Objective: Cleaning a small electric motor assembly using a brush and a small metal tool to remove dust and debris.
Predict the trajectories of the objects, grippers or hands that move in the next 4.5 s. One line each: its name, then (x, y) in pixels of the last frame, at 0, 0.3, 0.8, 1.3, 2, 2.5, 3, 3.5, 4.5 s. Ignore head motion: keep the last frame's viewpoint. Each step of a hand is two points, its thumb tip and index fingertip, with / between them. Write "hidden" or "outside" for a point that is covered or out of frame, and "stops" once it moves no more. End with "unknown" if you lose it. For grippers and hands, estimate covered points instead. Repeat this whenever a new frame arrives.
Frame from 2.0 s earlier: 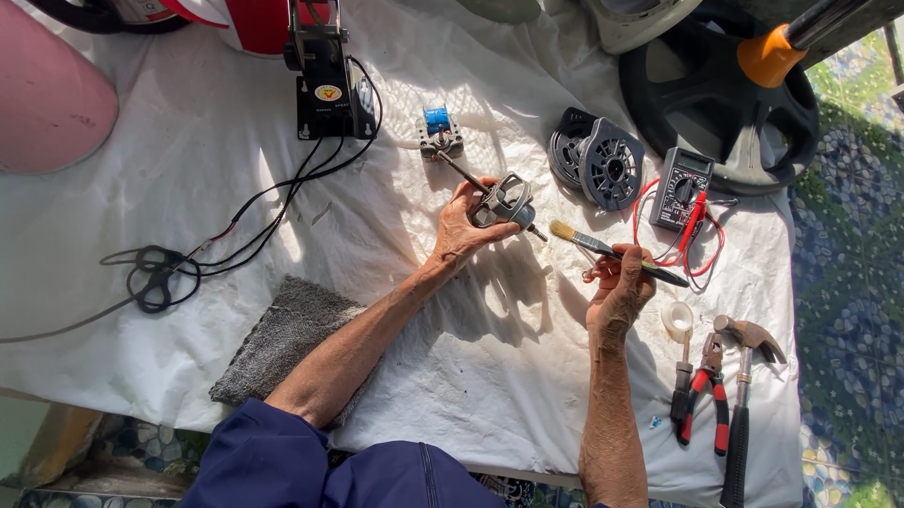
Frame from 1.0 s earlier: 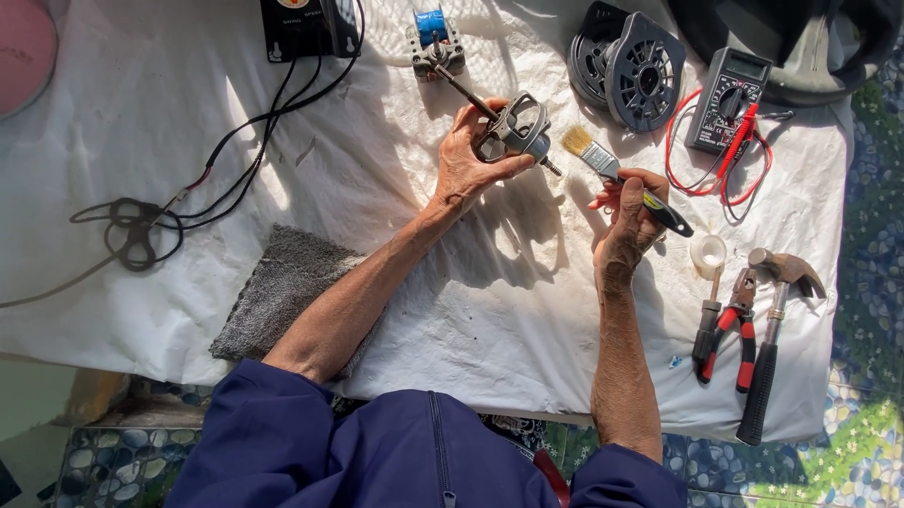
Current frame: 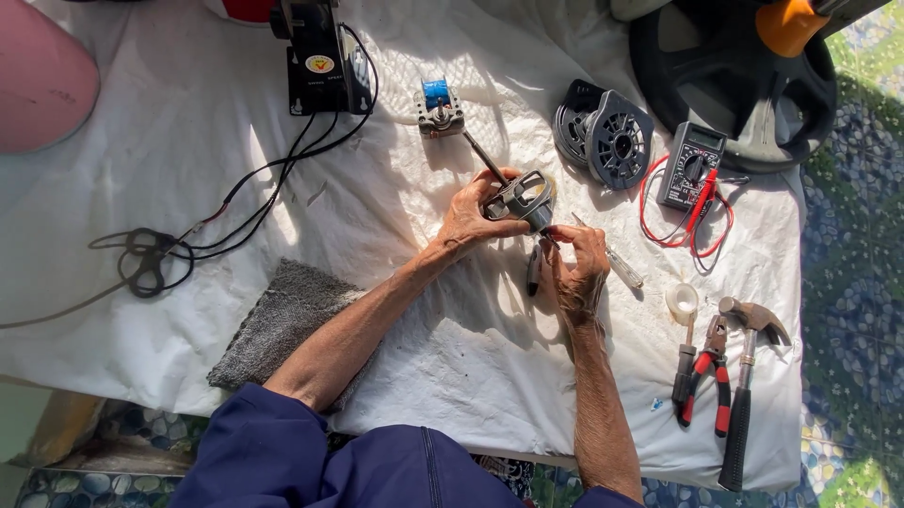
metal motor assembly with rotor and shaft: (520, 199) (522, 203) (518, 198) (510, 187) (508, 181) (504, 181) (506, 187) (511, 191) (503, 185)
small paintbrush with dark handle: (540, 240) (540, 240) (540, 240) (540, 240) (540, 240) (565, 229) (575, 223) (575, 223) (556, 220)
left hand: (537, 235)/(521, 175) (539, 236)/(526, 181) (536, 228)/(517, 174) (531, 217)/(503, 163) (530, 213)/(501, 163) (526, 211)/(497, 161) (527, 215)/(500, 166) (530, 219)/(504, 166) (525, 213)/(495, 165)
right hand: (536, 238)/(546, 227) (538, 238)/(549, 232) (534, 241)/(545, 225) (524, 245)/(546, 236) (540, 249)/(549, 236) (565, 244)/(568, 226) (581, 239)/(584, 223) (562, 231)/(585, 216) (558, 242)/(565, 225)

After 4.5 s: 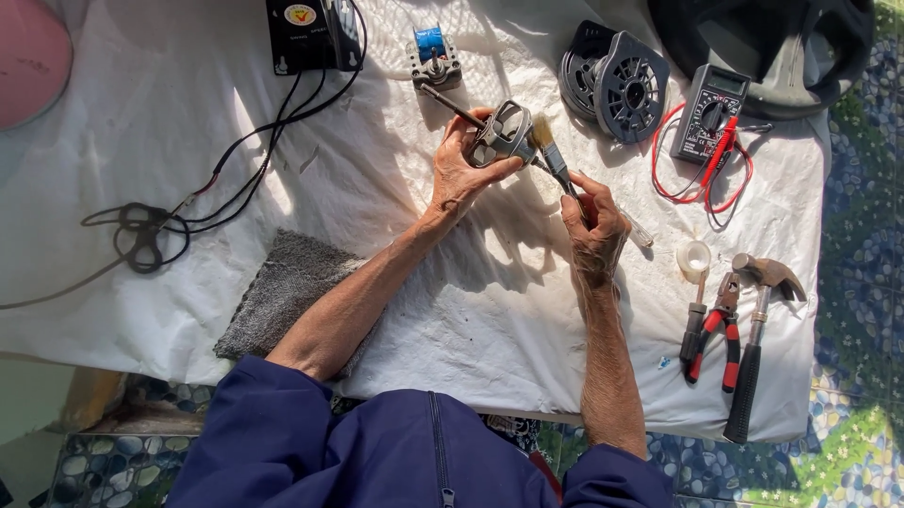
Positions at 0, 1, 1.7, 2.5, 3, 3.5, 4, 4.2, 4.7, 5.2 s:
metal motor assembly with rotor and shaft: (504, 135) (509, 143) (513, 146) (512, 144) (512, 140) (503, 139) (498, 137) (512, 142) (525, 156) (531, 156)
small paintbrush with dark handle: (562, 172) (571, 175) (566, 176) (562, 178) (585, 175) (615, 186) (597, 168) (579, 161) (546, 159) (546, 159)
left hand: (528, 166)/(495, 113) (531, 173)/(502, 116) (536, 178)/(508, 118) (534, 181)/(507, 116) (527, 169)/(502, 118) (521, 169)/(492, 117) (516, 166)/(488, 117) (518, 174)/(498, 121) (529, 202)/(526, 126) (533, 203)/(540, 120)
right hand: (565, 196)/(572, 177) (569, 191)/(577, 177) (561, 191)/(570, 177) (561, 196)/(569, 175) (593, 187)/(610, 174) (662, 195)/(643, 195) (627, 186)/(618, 176) (571, 186)/(567, 173) (542, 194)/(535, 200) (546, 184)/(536, 195)

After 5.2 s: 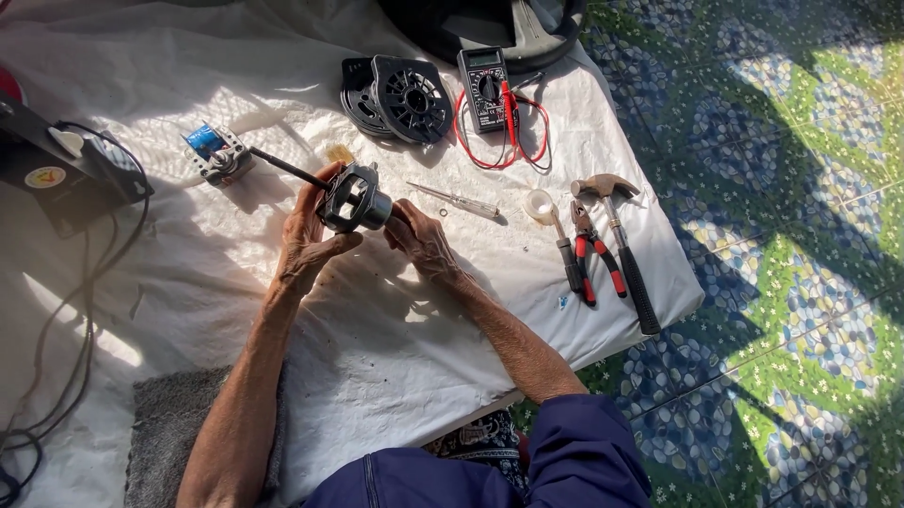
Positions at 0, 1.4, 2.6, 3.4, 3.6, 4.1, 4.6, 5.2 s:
metal motor assembly with rotor and shaft: (353, 199) (363, 204) (327, 188) (322, 199) stops
small paintbrush with dark handle: (371, 188) (371, 188) (371, 188) (395, 194) (408, 187) (411, 180) (413, 188) (412, 189)
left hand: (372, 240)/(339, 168) (379, 241)/(351, 177) (330, 204)/(324, 178) (311, 208)/(318, 187) (320, 207)/(326, 187) (308, 206)/(323, 188) stops
right hand: (383, 215)/(383, 227) (388, 225)/(395, 215) (414, 192)/(423, 187) (416, 211)/(411, 194) (438, 195)/(427, 186) (424, 197)/(433, 179) (419, 197)/(432, 183) (420, 197)/(425, 179)

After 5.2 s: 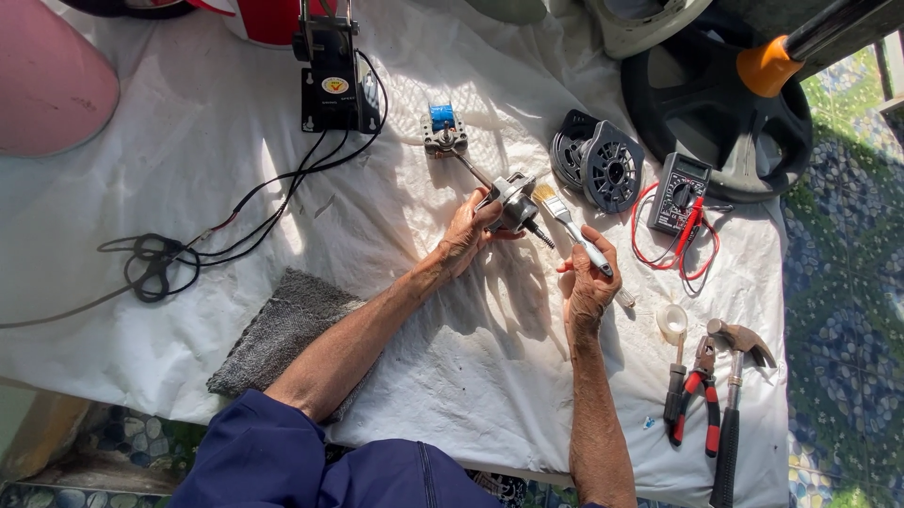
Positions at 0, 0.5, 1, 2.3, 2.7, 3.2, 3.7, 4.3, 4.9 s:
metal motor assembly with rotor and shaft: (510, 202) (510, 201) (511, 201) (509, 202) (508, 199) (504, 202) (499, 199) (503, 203) (521, 226)
small paintbrush with dark handle: (572, 230) (573, 236) (573, 241) (570, 239) (582, 239) (604, 247) (603, 247) (606, 246) (598, 249)
left hand: (503, 200)/(507, 196) (505, 202)/(508, 192) (508, 202)/(512, 192) (502, 200)/(506, 194) (504, 202)/(505, 196) (519, 214)/(501, 189) (487, 197)/(495, 188) (494, 201)/(495, 183) (526, 243)/(518, 209)
right hand: (579, 240)/(590, 228) (580, 238)/(588, 237) (580, 238)/(586, 241) (575, 240)/(582, 240) (586, 237)/(596, 237) (638, 248)/(623, 247) (637, 257)/(626, 251) (645, 256)/(629, 251) (629, 251)/(617, 250)

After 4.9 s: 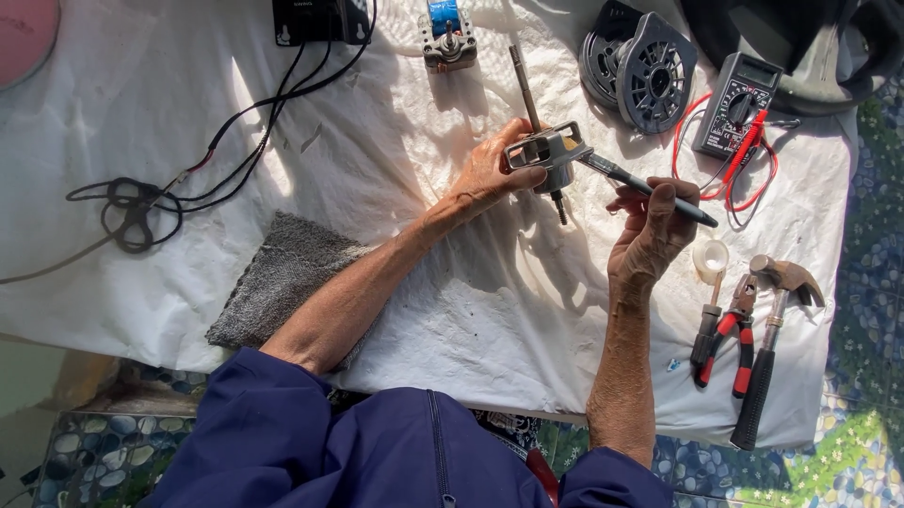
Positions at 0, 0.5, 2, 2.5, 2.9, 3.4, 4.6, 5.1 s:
metal motor assembly with rotor and shaft: (547, 154) (543, 162) (547, 178) (549, 178) (550, 179) (537, 155) (539, 136) (530, 144)
small paintbrush with dark handle: (636, 182) (672, 184) (618, 169) (606, 167) (605, 168) (599, 170) (585, 171) (585, 171)
left hand: (552, 175)/(542, 132) (558, 194)/(544, 131) (555, 210)/(552, 146) (555, 210)/(554, 146) (556, 210)/(554, 145) (543, 168)/(539, 126) (522, 157)/(533, 120) (531, 157)/(528, 139)
right hand: (675, 185)/(658, 182) (726, 199)/(696, 193) (647, 184)/(636, 168) (630, 182)/(625, 165) (633, 181)/(627, 170) (596, 190)/(606, 176) (554, 180)/(543, 176) (538, 190)/(554, 178)

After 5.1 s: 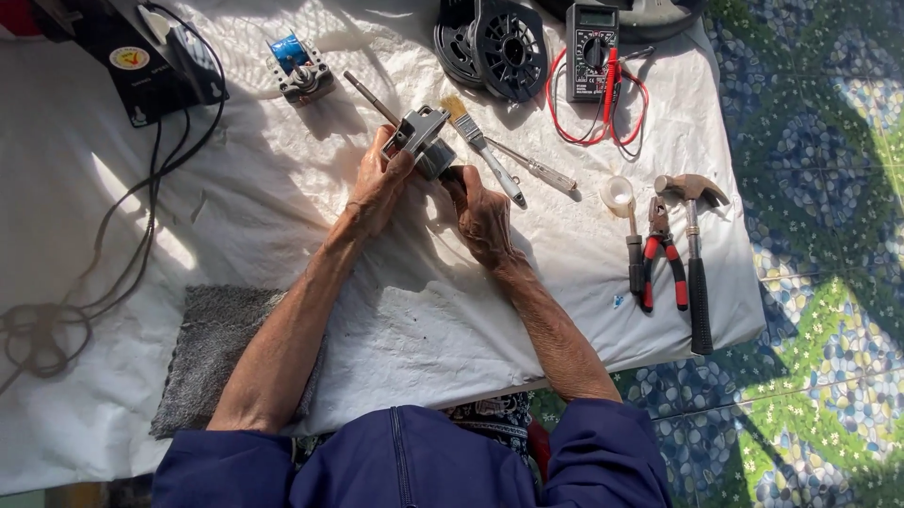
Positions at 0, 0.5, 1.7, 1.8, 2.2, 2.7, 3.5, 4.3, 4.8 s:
metal motor assembly with rotor and shaft: (421, 141) (407, 136) (413, 149) (416, 149) (421, 161) (424, 162) stops
small paintbrush with dark handle: (484, 151) (493, 154) (532, 156) (521, 156) (509, 165) (507, 167) (491, 172) (532, 147) (485, 155)
left hand: (418, 153)/(419, 137) (399, 134)/(405, 125) (408, 150)/(412, 130) (412, 153)/(415, 133) (421, 167)/(421, 141) (438, 172)/(430, 139) (453, 183)/(424, 137) stops
right hand: (446, 182)/(456, 165) (488, 181)/(510, 163) (587, 154)/(569, 148) (573, 155)/(555, 150) (556, 161)/(538, 157) (540, 164)/(528, 161) (517, 169)/(516, 168) (567, 157)/(564, 153) (501, 162)/(508, 148)

